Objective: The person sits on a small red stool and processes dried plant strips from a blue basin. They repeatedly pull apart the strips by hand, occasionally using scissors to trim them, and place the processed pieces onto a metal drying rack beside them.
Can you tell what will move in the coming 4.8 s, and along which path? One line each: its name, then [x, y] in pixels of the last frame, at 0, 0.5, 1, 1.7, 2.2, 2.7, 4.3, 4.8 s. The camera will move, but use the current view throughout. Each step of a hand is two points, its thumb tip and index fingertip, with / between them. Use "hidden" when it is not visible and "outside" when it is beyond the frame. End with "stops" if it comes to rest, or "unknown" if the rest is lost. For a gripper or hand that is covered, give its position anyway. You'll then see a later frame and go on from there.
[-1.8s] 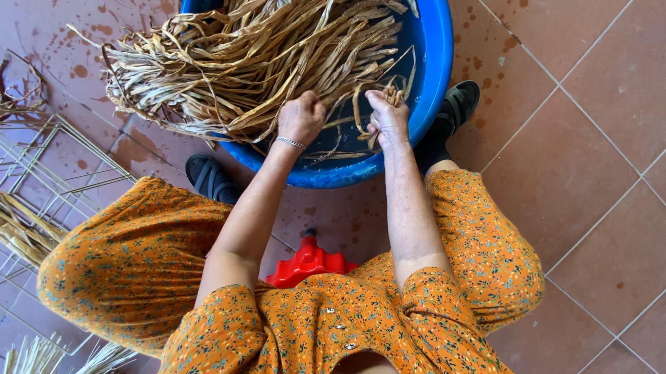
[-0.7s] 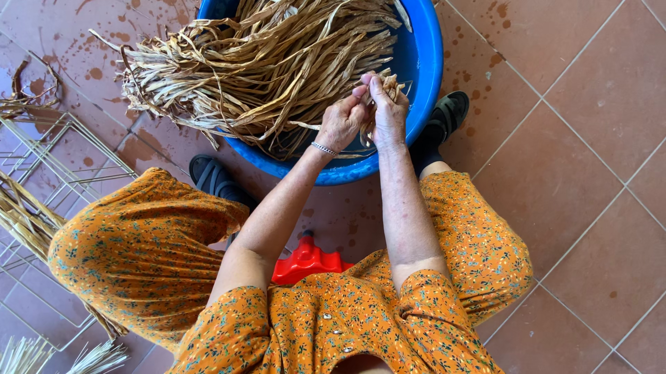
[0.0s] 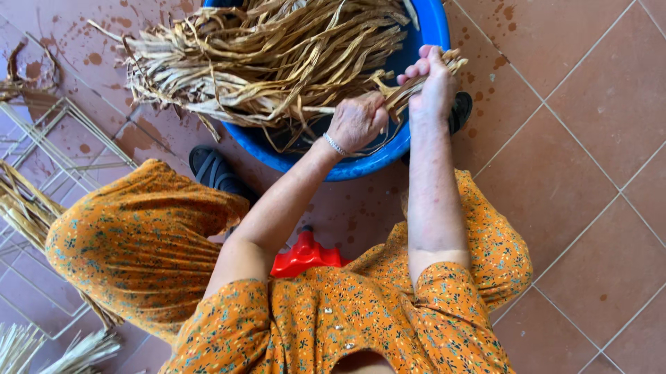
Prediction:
bunch of dried plant strips: [375, 101] [406, 94] [457, 74] [463, 46] [427, 52] [342, 120] [333, 39] [245, 60]
left hand: [380, 108]/[376, 110] [314, 129]/[308, 127] [303, 128]/[296, 115] [416, 133]/[409, 26] [299, 92]/[301, 94] [302, 139]/[303, 140] [225, 8]/[212, 15] unknown
right hand: [442, 45]/[429, 50] [605, 0]/[584, 1] [660, 11]/[634, 18] [617, 12]/[594, 24] [651, 24]/[620, 37] [365, 104]/[365, 107] [428, 16]/[434, 17] outside

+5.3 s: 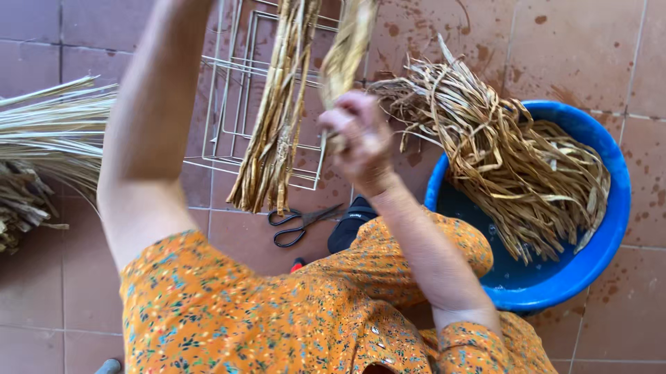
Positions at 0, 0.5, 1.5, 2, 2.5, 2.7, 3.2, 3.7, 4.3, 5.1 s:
bunch of dried plant strips: [352, 42] [296, 83] [272, 107] hidden hidden hidden hidden hidden hidden hidden
bunch of dried plant strips: hidden hidden hidden hidden [455, 142] [414, 187] [402, 191] [421, 212] [480, 268] [439, 224]
left hand: outside/[272, 14] [289, 135]/[281, 123] [268, 139]/[265, 127] [465, 198]/[464, 191] [467, 198]/[478, 198] [418, 221]/[427, 220] [459, 234]/[454, 229] [466, 263]/[455, 258] [471, 265]/[470, 261] [402, 194]/[405, 191]
right hand: [328, 125]/[329, 119] [285, 196]/[272, 185] [594, 216]/[591, 214] [466, 232]/[469, 229] [459, 228]/[451, 221] [473, 234]/[459, 222] [469, 234]/[463, 225] [503, 261]/[496, 259] [619, 361]/[611, 360] [500, 260]/[494, 253]

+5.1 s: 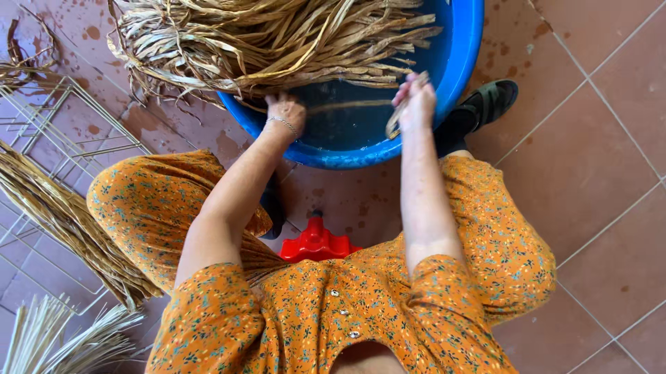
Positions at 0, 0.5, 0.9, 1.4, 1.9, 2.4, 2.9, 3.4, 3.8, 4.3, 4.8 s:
bunch of dried plant strips: [349, 105] [341, 96] [353, 100] [394, 93] [411, 78] [438, 73] [459, 74] [395, 111] [382, 122] [385, 114] [410, 90]
left hand: [297, 120]/[299, 113] [321, 134]/[317, 131] [334, 116]/[337, 102] [404, 72]/[403, 59] [412, 76]/[407, 78] [372, 106]/[368, 106] [314, 125]/[311, 124] [351, 74]/[354, 65] [358, 83]/[354, 80] [394, 62]/[396, 53] [405, 102]/[396, 103]
right hand: [425, 69]/[416, 69] [382, 78]/[382, 88] [391, 75]/[392, 82] [420, 54]/[422, 56] [473, 36]/[455, 39] outside outside [445, 59]/[440, 69] [412, 63]/[403, 62] [401, 51]/[394, 49] [485, 27]/[473, 32]

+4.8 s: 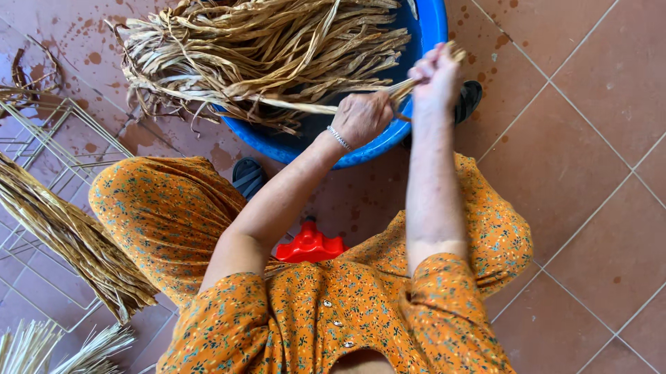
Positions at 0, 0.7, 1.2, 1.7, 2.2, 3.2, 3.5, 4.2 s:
bunch of dried plant strips: [390, 96] [458, 83] [446, 84] [467, 66] [364, 147] [380, 115] [373, 109] [388, 98]
left hand: [386, 105]/[378, 108] [329, 132]/[323, 130] [342, 144]/[346, 85] [373, 126]/[367, 122] [298, 148]/[296, 135] [381, 78]/[379, 69] [374, 75]/[375, 76] [376, 64]/[379, 67]
right hand: [452, 37]/[442, 42] outside/[661, 10] outside/[591, 9] outside/[662, 17] [389, 83]/[396, 92] [396, 56]/[390, 58] [388, 57]/[385, 56] [405, 42]/[401, 47]

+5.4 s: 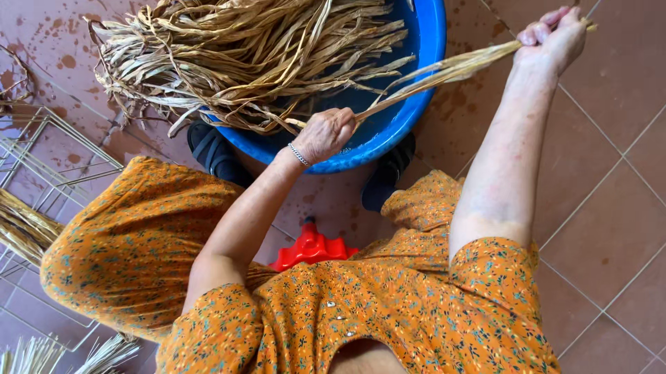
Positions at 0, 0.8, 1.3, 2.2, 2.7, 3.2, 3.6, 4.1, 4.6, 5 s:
bunch of dried plant strips: [421, 81] [351, 134] [364, 127] [383, 79] [410, 90] [423, 97] [421, 101] [362, 121] [348, 127] [354, 120]
left hand: [347, 126]/[344, 126] [336, 129]/[337, 121] [338, 108]/[335, 98] [397, 79]/[390, 82] [396, 125]/[390, 124] [322, 144]/[320, 139] [291, 132]/[290, 131] [326, 116]/[327, 101] [324, 127]/[330, 122] [313, 116]/[318, 106]
right hand: outside/[576, 6] [375, 85]/[369, 94] [370, 74]/[366, 71] [421, 41]/[413, 45] [541, 35]/[534, 29] [617, 55]/[606, 46] [611, 53]/[597, 49] [394, 64]/[390, 71] [354, 83]/[353, 88] [367, 77]/[365, 76]

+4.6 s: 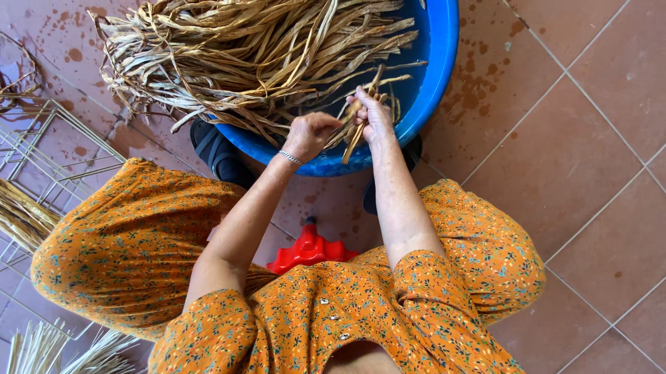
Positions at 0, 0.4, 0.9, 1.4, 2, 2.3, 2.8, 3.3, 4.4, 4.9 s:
bunch of dried plant strips: [354, 127] [360, 120] [364, 114] [401, 97] [416, 88] [383, 98] [361, 112] [349, 126] [350, 125] [339, 118]
left hand: [329, 126]/[335, 121] [318, 115]/[324, 105] [365, 75]/[364, 71] [382, 112]/[374, 116] [345, 111]/[350, 107] [326, 97]/[328, 94] [312, 85]/[315, 87] [330, 117]/[329, 111] [328, 126]/[330, 119] [338, 89]/[341, 83]
right hand: [361, 82]/[361, 87] [375, 77]/[373, 75] [369, 65]/[360, 67] [475, 39]/[464, 43] [524, 10]/[503, 9] [423, 49]/[427, 49] [372, 79]/[381, 85] [348, 84]/[351, 88] [349, 84]/[348, 87] [361, 80]/[333, 85]

